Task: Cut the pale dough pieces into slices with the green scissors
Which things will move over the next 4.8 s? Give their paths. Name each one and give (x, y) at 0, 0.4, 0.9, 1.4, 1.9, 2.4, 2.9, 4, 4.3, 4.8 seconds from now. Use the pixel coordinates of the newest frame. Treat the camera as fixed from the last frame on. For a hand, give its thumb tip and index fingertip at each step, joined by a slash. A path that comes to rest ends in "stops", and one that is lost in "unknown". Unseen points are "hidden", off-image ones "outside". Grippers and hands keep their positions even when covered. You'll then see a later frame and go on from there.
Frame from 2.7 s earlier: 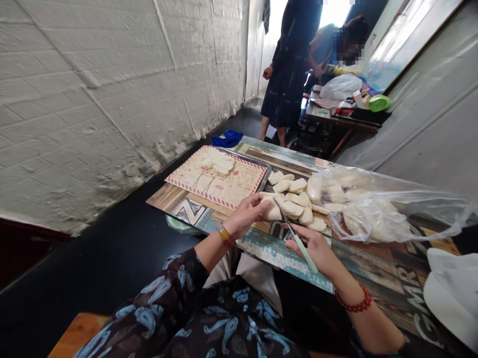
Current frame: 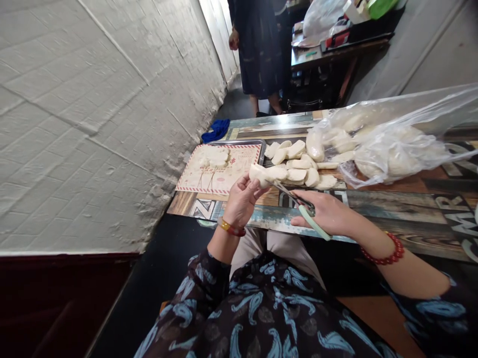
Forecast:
green-handled scissors: (301, 208) (300, 206) (304, 205) (310, 206) (306, 205) (303, 201) (299, 201) (294, 201) (293, 199) (292, 195)
short pale dough piece: (258, 175) (263, 174) (267, 174) (271, 176) (267, 175) (264, 176) (261, 179) stops
left hand: (261, 180)/(259, 174) (267, 181)/(261, 177) (274, 179)/(267, 175) (274, 176)/(270, 175) (272, 176)/(266, 175) (267, 175)/(264, 177) (262, 175)/(262, 177) (261, 180)/(260, 182) (260, 175)/(260, 178) (261, 175)/(261, 178)
right hand: (292, 220)/(288, 196) (290, 220)/(291, 202) (294, 214)/(292, 204) (299, 212)/(294, 202) (294, 212)/(291, 192) (290, 208)/(287, 199) (288, 207)/(288, 203) (281, 211)/(281, 202) (281, 206)/(280, 196) (279, 204)/(278, 193)

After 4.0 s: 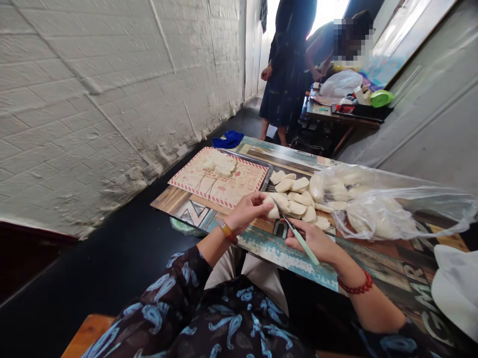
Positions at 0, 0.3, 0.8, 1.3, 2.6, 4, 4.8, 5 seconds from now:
short pale dough piece: (271, 208) (272, 204) (271, 204) (269, 204) (273, 198) stops
left hand: (277, 205)/(271, 206) (277, 201)/(270, 201) (277, 200)/(272, 202) (275, 200)/(270, 202) (277, 204)/(269, 196) (282, 208)/(272, 204) (281, 205)/(271, 202) (279, 203)/(269, 198)
right hand: (283, 241)/(281, 231) (283, 235)/(280, 224) (282, 232)/(279, 220) (281, 227)/(280, 225) (289, 249)/(288, 224) (286, 244)/(286, 221) (289, 238)/(286, 232) (291, 242)/(288, 227)

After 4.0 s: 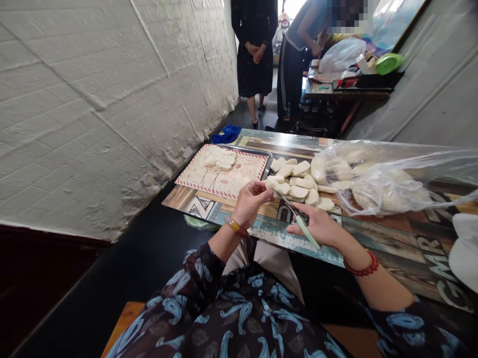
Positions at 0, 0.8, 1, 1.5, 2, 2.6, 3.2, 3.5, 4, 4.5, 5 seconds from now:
green-handled scissors: (298, 219) (300, 217) (301, 216) (296, 215) (298, 219) (290, 211) (302, 206) (330, 210) (372, 215) (363, 212) (392, 208)
short pale dough piece: (271, 187) (272, 187) (271, 184) (273, 184) (272, 184) (267, 185) (262, 177) (282, 167) hidden hidden hidden
clear plastic bag of dough: (379, 179) (379, 179) (379, 179) (379, 179) (379, 179) (379, 179) (379, 179) (379, 179) (398, 170) (369, 171) (382, 170)
left hand: (277, 192)/(269, 190) (277, 190)/(268, 188) (275, 188)/(266, 184) (278, 189)/(270, 187) (274, 189)/(267, 184) (272, 190)/(271, 187) (269, 179)/(262, 170) (287, 167)/(285, 159) (361, 170)/(382, 165) (317, 150)/(313, 154) (342, 171)/(339, 177)
right hand: (287, 227)/(287, 205) (290, 221)/(288, 216) (292, 224)/(289, 211) (286, 220)/(286, 205) (287, 226)/(284, 211) (280, 217)/(281, 215) (293, 208)/(289, 209) (325, 213)/(312, 210) (371, 213)/(343, 205) (357, 213)/(340, 205) (388, 205)/(371, 197)

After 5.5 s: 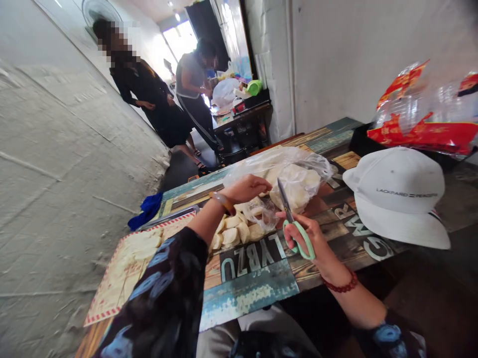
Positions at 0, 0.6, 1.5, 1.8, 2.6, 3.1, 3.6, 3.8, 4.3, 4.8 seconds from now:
green-handled scissors: (292, 222) (294, 223) (244, 263) (205, 287) (218, 313) (228, 288) (226, 289) (228, 294) (227, 287) (223, 282)
long pale dough loaf: hidden hidden (186, 277) (171, 339) (156, 332) (175, 302) (184, 300) (187, 301) (185, 299) (190, 292)
clear plastic bag of dough: (282, 179) (279, 180) (278, 193) stops
left hand: (263, 191)/(272, 193) (260, 186)/(264, 177) (182, 297)/(174, 265) outside/(175, 347) outside/(165, 308) (166, 314)/(180, 285) (178, 306)/(190, 283) (182, 302)/(193, 281) (180, 298)/(195, 278) (190, 292)/(201, 281)
right hand: (282, 227)/(276, 217) (284, 226)/(277, 215) (231, 287)/(231, 251) (185, 311)/(191, 284) (212, 332)/(205, 291) (229, 316)/(218, 276) (223, 323)/(221, 290) (222, 320)/(224, 298) (222, 314)/(224, 290) (215, 311)/(219, 283)

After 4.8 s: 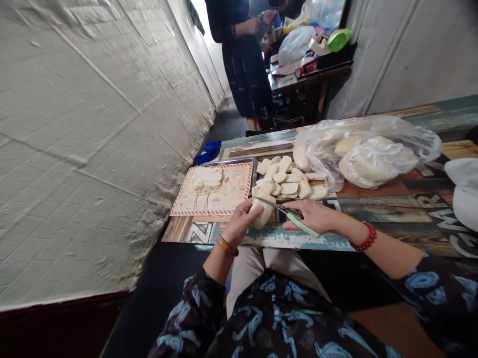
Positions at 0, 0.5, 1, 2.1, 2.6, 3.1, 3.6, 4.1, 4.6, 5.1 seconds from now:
green-handled scissors: (287, 213) (290, 210) (300, 219) (296, 224) (292, 220) (294, 217) (293, 215) (290, 209) (292, 205) (302, 213)
long pale dough loaf: (261, 210) (262, 208) (255, 206) (260, 213) (258, 212) (260, 211) (261, 210) (261, 206) (264, 200) (258, 201)
left hand: (264, 208)/(266, 207) (265, 203)/(268, 198) (255, 206)/(257, 196) (264, 209)/(265, 202) (264, 207)/(265, 199) (264, 204)/(266, 199) (262, 203)/(266, 200) (266, 200)/(267, 201) (269, 195)/(270, 194) (259, 201)/(260, 192)
right hand: (283, 228)/(279, 214) (282, 217)/(284, 218) (296, 237)/(288, 212) (290, 241)/(285, 221) (288, 235)/(284, 219) (290, 228)/(286, 214) (289, 231)/(284, 209) (285, 221)/(281, 208) (286, 212)/(286, 210) (297, 227)/(291, 206)

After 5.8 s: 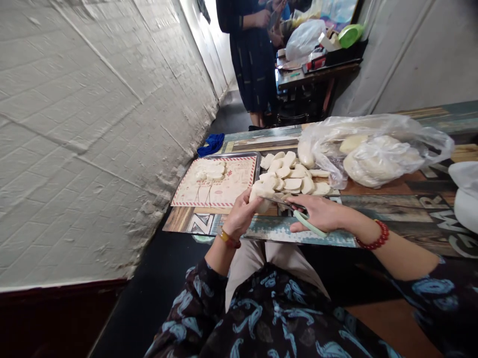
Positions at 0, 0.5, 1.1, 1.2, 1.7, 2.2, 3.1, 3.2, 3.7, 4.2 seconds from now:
green-handled scissors: (295, 212) (296, 210) (299, 212) (299, 210) (301, 209) (296, 203) (307, 194) (308, 193) (307, 217) (300, 219)
long pale dough loaf: (260, 197) (261, 198) (263, 199) (263, 198) (264, 195) (266, 193) (270, 183) (268, 185) (259, 193) (258, 197)
left hand: (266, 196)/(267, 187) (267, 196)/(270, 191) (270, 195)/(272, 192) (270, 195)/(274, 191) (265, 193)/(271, 191) (269, 190)/(274, 192) (271, 178)/(275, 178) (265, 178)/(271, 181) (262, 195)/(266, 188) (260, 203)/(263, 191)
right hand: (291, 229)/(286, 209) (290, 227)/(284, 209) (293, 218)/(291, 214) (293, 218)/(291, 214) (296, 222)/(290, 201) (289, 215)/(283, 201) (297, 199)/(295, 196) (299, 198)/(296, 194) (300, 228)/(295, 205) (294, 235)/(288, 208)

